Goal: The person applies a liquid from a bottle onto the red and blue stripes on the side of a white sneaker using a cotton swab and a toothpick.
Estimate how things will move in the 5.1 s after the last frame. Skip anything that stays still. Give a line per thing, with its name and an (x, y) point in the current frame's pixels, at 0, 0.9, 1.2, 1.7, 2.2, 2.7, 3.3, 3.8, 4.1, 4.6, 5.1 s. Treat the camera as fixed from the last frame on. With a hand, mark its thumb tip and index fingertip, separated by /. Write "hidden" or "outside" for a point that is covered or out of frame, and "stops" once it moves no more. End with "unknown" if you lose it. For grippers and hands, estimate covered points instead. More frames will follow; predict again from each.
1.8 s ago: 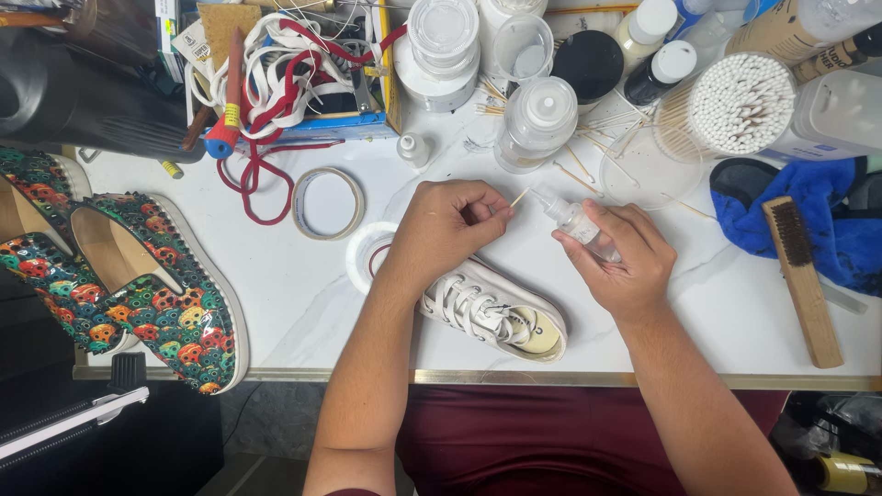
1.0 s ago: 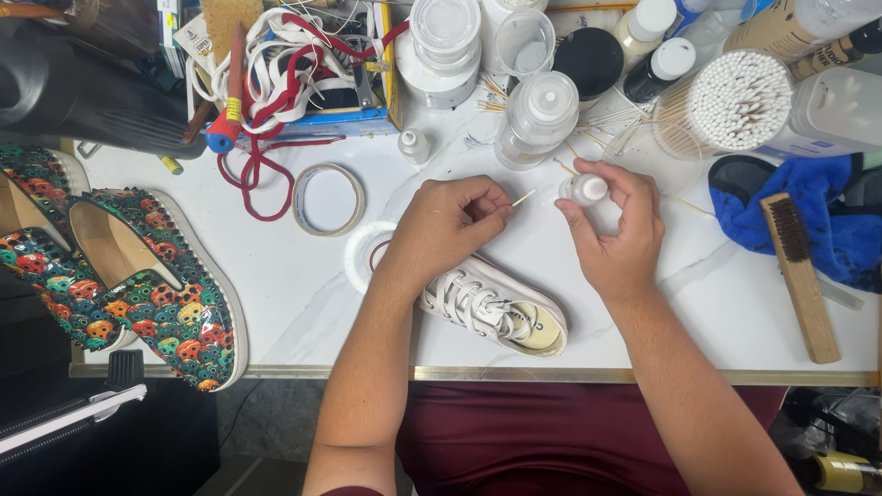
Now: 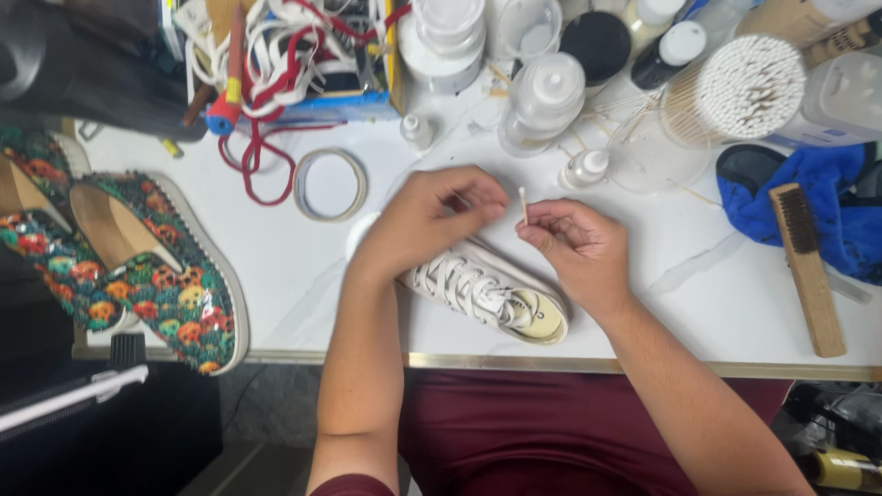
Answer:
white canvas sneaker with red and blue stripes: (475, 285) (480, 293) (466, 302) (451, 303) (451, 303) (454, 307) (445, 278) (448, 280) (449, 280) (451, 279) (436, 283)
wooden-stick cotton swab: (524, 209) (557, 268) (563, 265) (568, 245) (570, 255) (551, 270) (484, 273) (474, 266) (478, 266) (479, 260) (491, 272)
left hand: (498, 213)/(502, 204) (442, 171)/(437, 169) (397, 207)/(382, 200) (343, 308)/(331, 285) (356, 292)/(350, 263) (387, 172)/(411, 182) (400, 140)/(434, 163) (408, 144)/(435, 166) (412, 144)/(438, 166) (414, 145)/(438, 165) (414, 150)/(430, 164)
right hand: (527, 235)/(531, 215) (555, 283)/(554, 271) (559, 278)/(561, 271) (566, 259)/(568, 250) (570, 267)/(573, 258) (556, 282)/(554, 276) (501, 263)/(491, 262) (483, 262)/(479, 253) (486, 258)/(482, 254) (489, 254)/(481, 246) (495, 281)/(489, 261)

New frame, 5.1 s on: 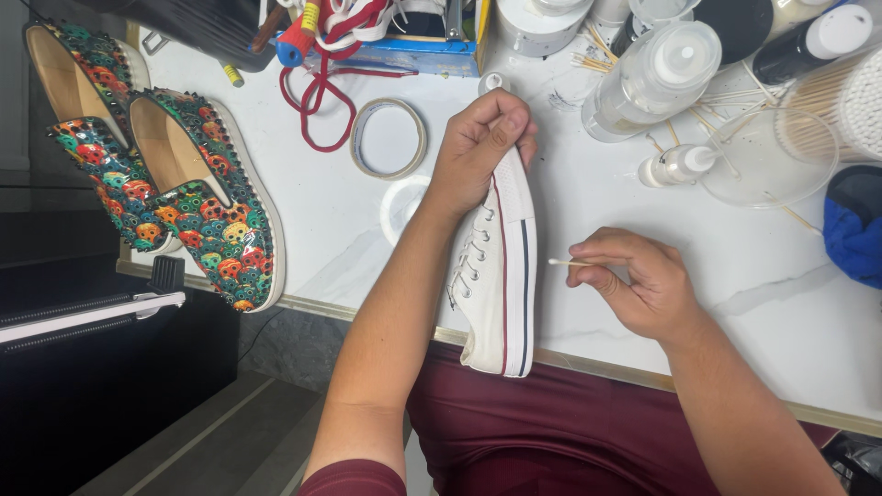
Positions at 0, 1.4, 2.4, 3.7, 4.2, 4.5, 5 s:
white canvas sneaker with red and blue stripes: (500, 262) (502, 252) (499, 251) (506, 229) stops
wooden-stick cotton swab: (575, 263) (537, 340) (538, 332) (572, 311) (569, 325) (572, 331) (576, 354)
left hand: (519, 112)/(528, 131) (485, 102)/(518, 131) (476, 100)/(510, 127) (425, 89)/(472, 104) stops
right hand: (576, 274)/(575, 251) (549, 339)/(544, 329) (551, 329)/(547, 320) (588, 307)/(581, 304) (577, 315)/(579, 316) (581, 324)/(584, 327) (568, 340)/(574, 334)

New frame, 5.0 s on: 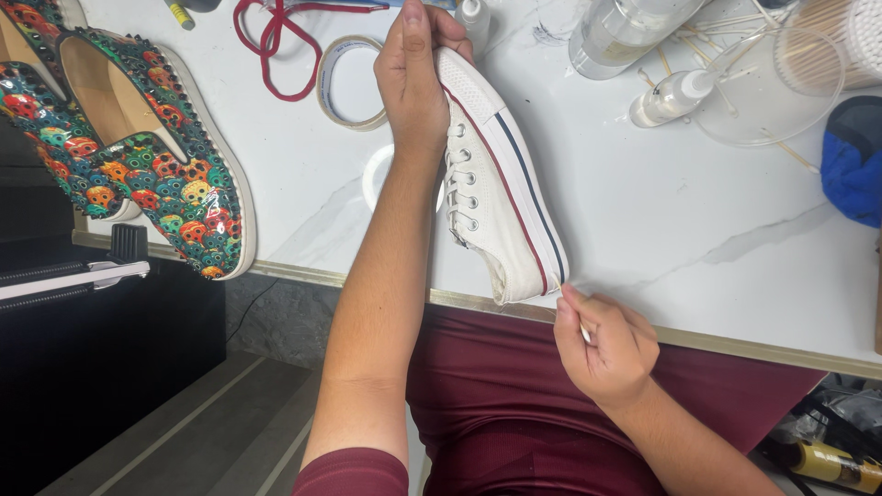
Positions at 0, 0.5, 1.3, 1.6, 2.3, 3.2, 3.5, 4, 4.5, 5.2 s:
wooden-stick cotton swab: (572, 309) (567, 293) (566, 276) (578, 287) (574, 296) (564, 296) (558, 272) (563, 278) (567, 280) (585, 266)
right hand: (564, 295)/(570, 288) (564, 296)/(569, 286) (571, 273)/(569, 266) (569, 277)/(572, 270) (566, 285)/(570, 276) (565, 303)/(570, 294) (572, 277)/(570, 265) stops

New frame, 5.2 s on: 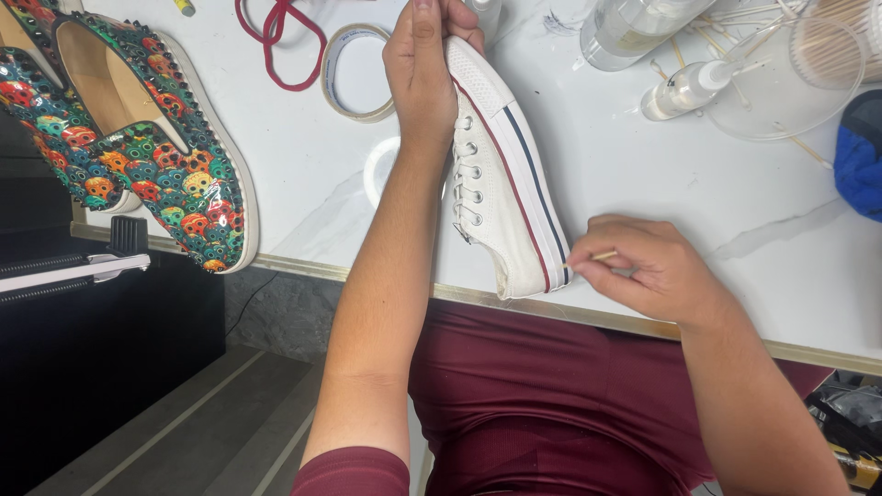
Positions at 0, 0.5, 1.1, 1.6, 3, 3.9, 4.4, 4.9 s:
white canvas sneaker with red and blue stripes: (506, 169) (508, 170) (508, 168) (509, 169) (502, 178) (496, 198) (519, 224) (535, 230)
wooden-stick cotton swab: (588, 259) (582, 271) (575, 273) (573, 277) (597, 229) (633, 196) (651, 175) (649, 160)
left hand: (418, 4)/(469, 27) (421, 0)/(471, 27) outside/(471, 22) outside/(473, 24) outside/(478, 34) outside/(499, 43) (515, 75)/(495, 51) (613, 196)/(666, 149)
right hand: (579, 267)/(575, 261) (577, 272)/(582, 266) (573, 272)/(584, 270) (573, 273)/(586, 272) (595, 235)/(596, 230) (633, 195)/(628, 197) (657, 186)/(663, 169) (642, 177)/(669, 170)

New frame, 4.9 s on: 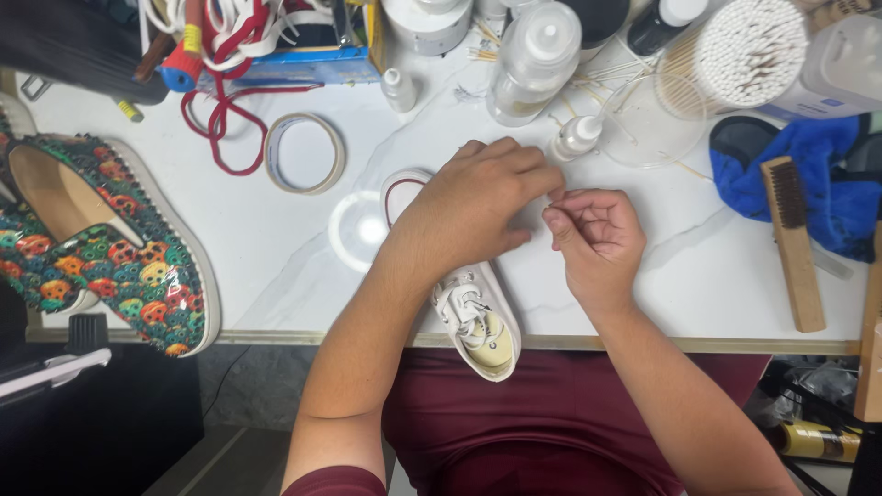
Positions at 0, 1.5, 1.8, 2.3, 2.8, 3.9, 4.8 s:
small clear dropper bottle: (575, 138) (600, 181) (598, 180) (597, 183) (597, 183) (554, 131) (554, 131)
wooden-stick cotton swab: (555, 198) (525, 147) (525, 147) (526, 150) (526, 150) (520, 158) (573, 219)
left hand: (525, 237)/(554, 193) (516, 168)/(509, 159) (515, 168)/(509, 160) (516, 170)/(509, 161) (515, 171)/(509, 162) (524, 178)/(519, 164) (467, 171)/(413, 163)
right hand: (553, 213)/(573, 204) (582, 192)/(610, 157) (584, 195)/(608, 159) (582, 195)/(607, 160) (580, 192)/(606, 157) (528, 205)/(543, 183) (569, 233)/(571, 229)

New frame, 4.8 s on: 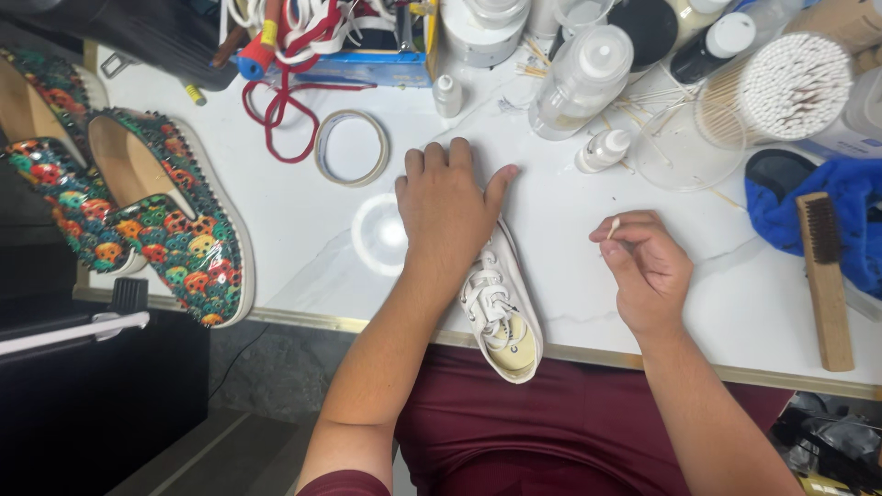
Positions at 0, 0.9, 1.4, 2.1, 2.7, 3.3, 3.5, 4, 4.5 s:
white canvas sneaker with red and blue stripes: (493, 285) (470, 265) (463, 261) (462, 259) (461, 256) (459, 257) (460, 258) (461, 258) (467, 257)
wooden-stick cotton swab: (612, 230) (523, 294) (513, 235) (507, 210) (498, 240) (502, 243) (509, 269) (524, 322) (507, 324)
left hand: (514, 172)/(463, 158) (453, 136)/(459, 147) stops
right hand: (605, 243)/(609, 239) (531, 297)/(527, 288) (514, 240)/(505, 229) (499, 216)/(497, 205) (501, 237)/(498, 228) (506, 244)/(503, 234) (512, 270)/(508, 260) (524, 323)/(516, 315) (510, 327)/(514, 321)

